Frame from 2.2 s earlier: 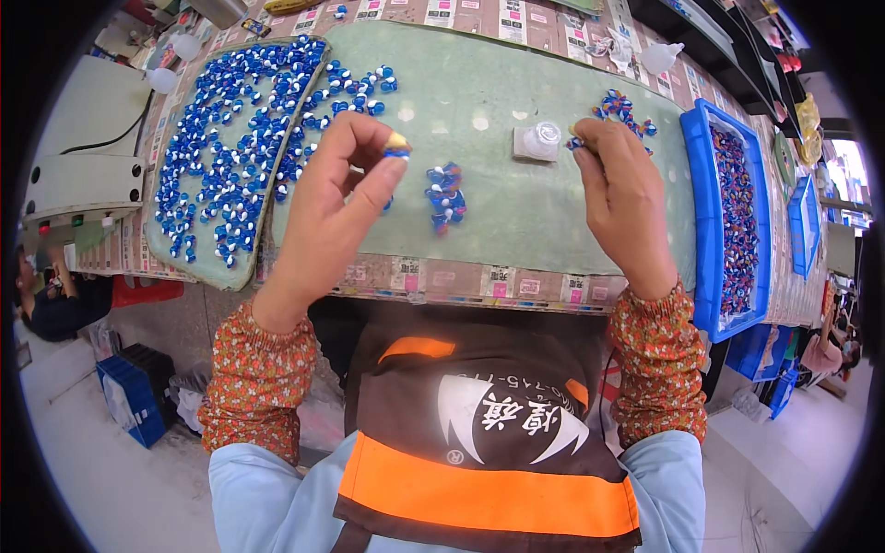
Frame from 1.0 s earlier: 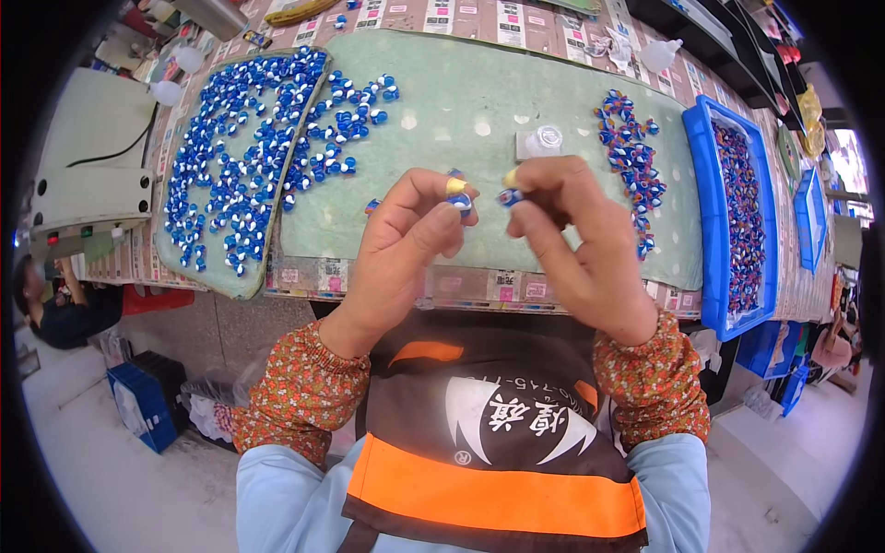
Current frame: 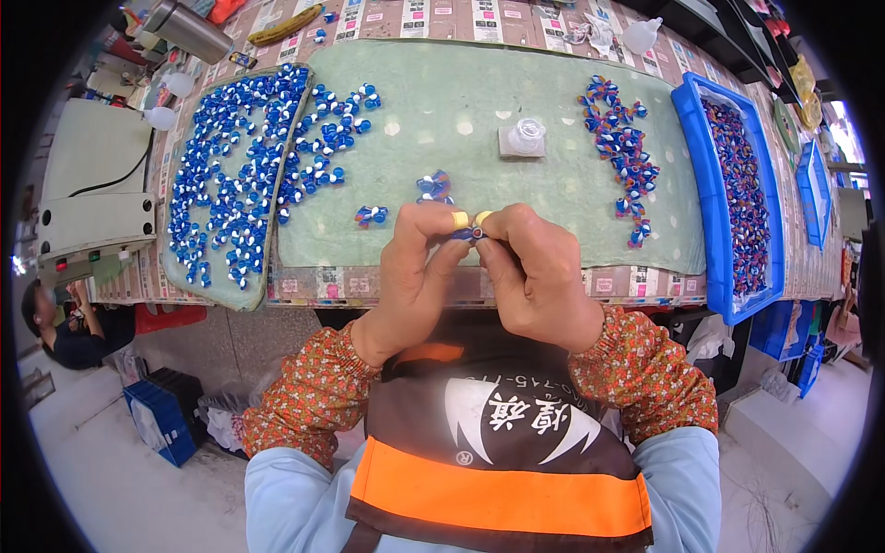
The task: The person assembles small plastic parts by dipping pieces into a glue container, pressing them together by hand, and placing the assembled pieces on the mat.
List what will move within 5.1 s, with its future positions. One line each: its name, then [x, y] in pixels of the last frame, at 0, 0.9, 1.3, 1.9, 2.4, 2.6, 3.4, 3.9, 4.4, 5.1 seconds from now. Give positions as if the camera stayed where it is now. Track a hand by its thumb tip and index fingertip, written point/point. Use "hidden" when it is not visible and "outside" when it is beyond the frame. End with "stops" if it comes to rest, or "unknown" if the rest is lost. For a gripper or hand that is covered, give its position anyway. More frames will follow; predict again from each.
blue and white plastic piece: hidden hidden hidden [375, 138] [376, 175] [391, 187] [441, 214] [448, 241] [455, 239] [410, 208]
blue and red plastic piece: hidden [608, 201] [586, 201] [579, 160] [541, 127] [548, 123] [461, 213] [464, 240] [470, 237] [416, 221]
left hand: [459, 245]/[454, 223] [414, 215]/[416, 190] [353, 127]/[346, 119] [378, 144]/[370, 127] [375, 183]/[383, 159] [386, 191]/[400, 167] [425, 218]/[439, 203] [449, 251]/[441, 231] [454, 252]/[449, 229] [382, 198]/[384, 179]
right hand: [485, 240]/[488, 236] [612, 208]/[614, 196] [592, 208]/[591, 190] [586, 168]/[584, 147] [548, 135]/[540, 116] [553, 131]/[544, 112] [473, 223]/[471, 201] [473, 247]/[477, 246] [480, 249]/[481, 233] [614, 190]/[617, 179]

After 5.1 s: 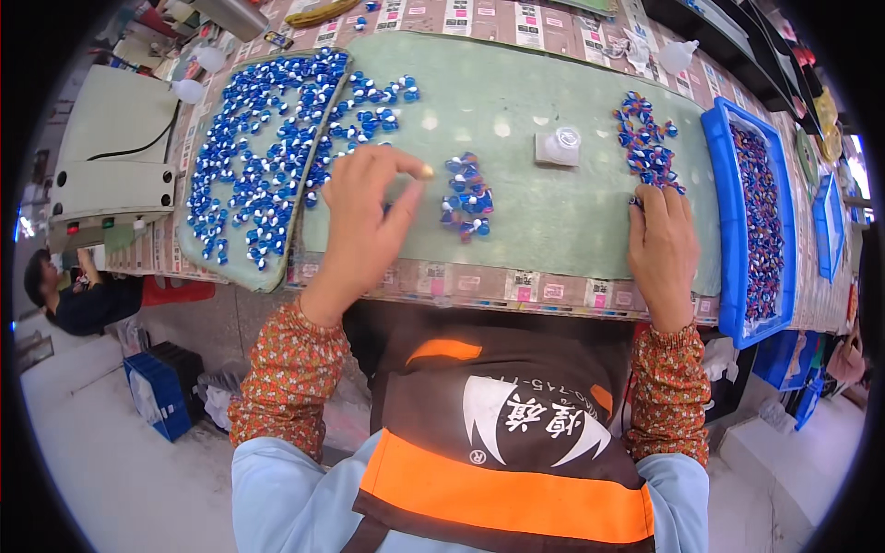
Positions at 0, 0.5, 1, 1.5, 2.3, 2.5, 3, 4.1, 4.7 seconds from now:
blue and white plastic piece: hidden hidden [386, 118] [382, 116] [451, 184] [459, 193] [479, 217] [456, 214] hidden
blue and red plastic piece: [636, 202] [617, 207] [616, 204] [596, 142] [580, 136] [527, 182] [498, 219] [470, 220] hidden
left hand: [414, 191]/[417, 173] [397, 128]/[387, 117] [390, 129]/[381, 118] [378, 124]/[376, 115] [440, 190]/[451, 179] [446, 200]/[465, 186] [473, 228]/[477, 210] [462, 231]/[455, 208] [332, 172]/[330, 159]
right hand: [640, 206]/[643, 195] [623, 215]/[626, 197] [622, 210]/[623, 195] [604, 150]/[603, 133] [593, 140]/[588, 122] [540, 191]/[537, 166] [505, 232]/[513, 222] [627, 205]/[626, 193] [647, 220]/[641, 209]

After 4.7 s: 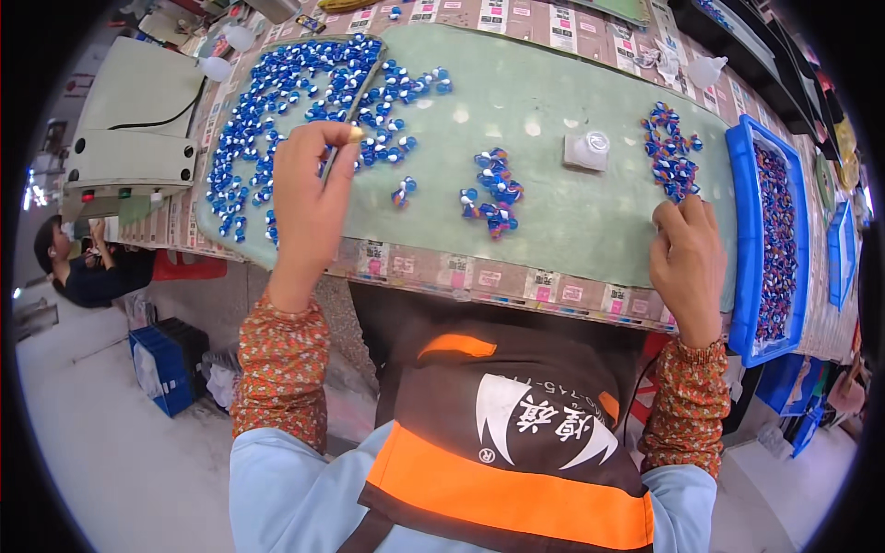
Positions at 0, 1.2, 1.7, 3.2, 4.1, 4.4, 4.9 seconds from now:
blue and white plastic piece: hidden [408, 142] [435, 156] [497, 214] [503, 245] [512, 242] [450, 198]
blue and red plastic piece: hidden [642, 220] [643, 204] [523, 219] [521, 247] [533, 245] [458, 209]
left hand: [362, 155]/[361, 143] [403, 148]/[392, 136] [433, 166]/[422, 146] [481, 218]/[493, 209] [503, 257]/[494, 234] [506, 255]/[508, 230] [439, 203]/[437, 187]
right hand: [668, 231]/[664, 219] [643, 232]/[650, 217] [649, 211]/[650, 194] [531, 232]/[533, 210] [526, 258]/[535, 250] [539, 257]/[545, 242] [700, 273]/[703, 261]

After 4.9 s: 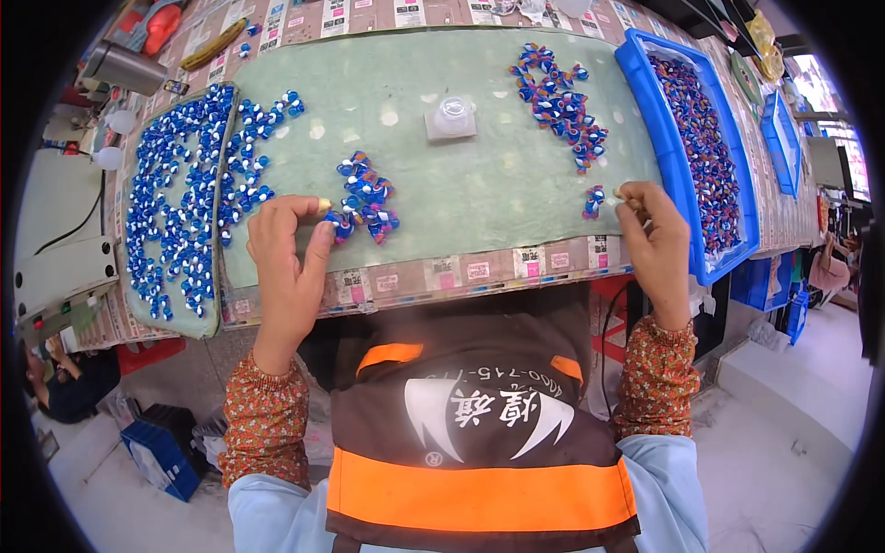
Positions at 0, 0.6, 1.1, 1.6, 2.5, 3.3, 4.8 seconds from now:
blue and white plastic piece: hidden hidden hidden [257, 202] [349, 217] [370, 221] [346, 230]
blue and red plastic piece: hidden [602, 196] [503, 198] [500, 195] [462, 108] [391, 217] [362, 231]
left hand: [321, 228]/[316, 212] [222, 212]/[222, 202] [274, 205]/[267, 196] [261, 211]/[250, 198] [345, 230]/[348, 208] [356, 233]/[372, 214] [349, 243]/[342, 227]
right hand: [622, 206]/[621, 192] [609, 195]/[603, 186] [521, 209]/[505, 188] [510, 210]/[510, 185] [480, 112]/[465, 95] [410, 222]/[400, 199] [529, 212]/[526, 197]

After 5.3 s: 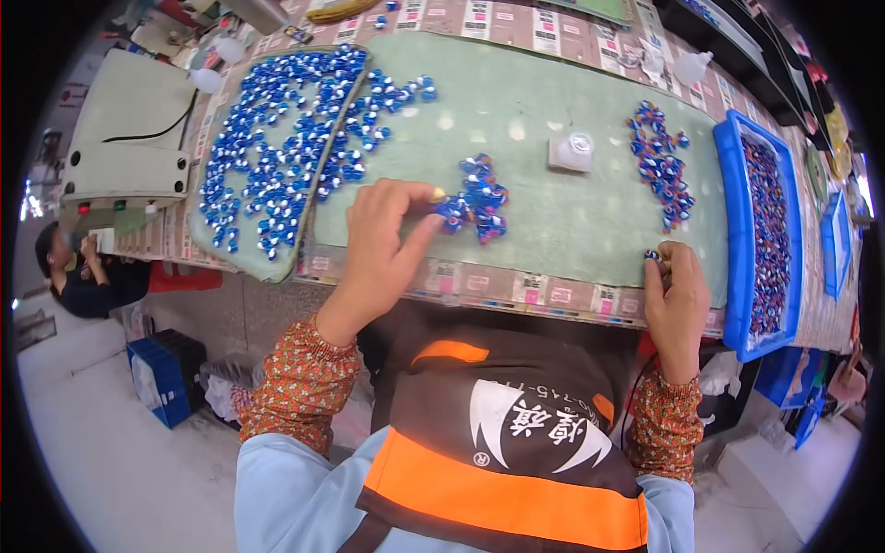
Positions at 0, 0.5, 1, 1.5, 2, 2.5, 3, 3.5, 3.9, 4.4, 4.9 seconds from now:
blue and white plastic piece: hidden [378, 133] [387, 128] [414, 179] [452, 203] [479, 217] [486, 240] [488, 245] [447, 209] [444, 199] hidden
blue and red plastic piece: [651, 256] [619, 230] [629, 208] [585, 140] [580, 147] [511, 220] [517, 242] [519, 247] [482, 213] hidden hidden
blue and red plastic piece: hidden hidden hidden hidden hidden hidden hidden hidden hidden [665, 212] [609, 217]
left hand: [431, 221]/[429, 199] [368, 140]/[365, 128] [382, 138]/[379, 122] [402, 180]/[422, 162] [440, 205]/[453, 190] [463, 221]/[478, 211] [484, 250]/[481, 227] [487, 256]/[480, 234] [451, 220]/[444, 200] [440, 204]/[438, 191] [370, 116]/[365, 109]
right hand: [653, 261]/[661, 252] [627, 237]/[627, 221] [632, 214]/[633, 198] [597, 150]/[590, 129] [597, 154]/[591, 134] [514, 230]/[514, 201] [513, 249]/[517, 242] [513, 253]/[517, 242] [591, 229]/[592, 210] [667, 223]/[672, 217] [615, 232]/[619, 230]

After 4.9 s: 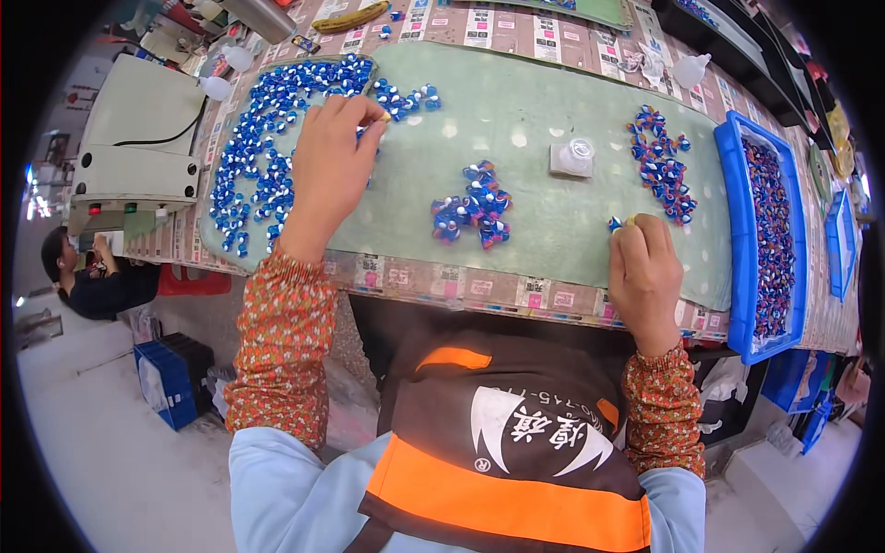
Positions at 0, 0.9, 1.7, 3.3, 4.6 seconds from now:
blue and white plastic piece: hidden [430, 133] [435, 188] [491, 245] [466, 210]
blue and red plastic piece: [614, 224] [615, 232] [588, 148] [507, 245] [476, 216]
left hand: [381, 125]/[376, 118] [426, 145]/[422, 122] [428, 193]/[438, 176] [487, 255]/[484, 232] [458, 214]/[463, 202]
right hand: [620, 239]/[623, 237] [624, 240]/[624, 222] [598, 156]/[592, 138] [514, 254]/[516, 249] [668, 189]/[674, 186]

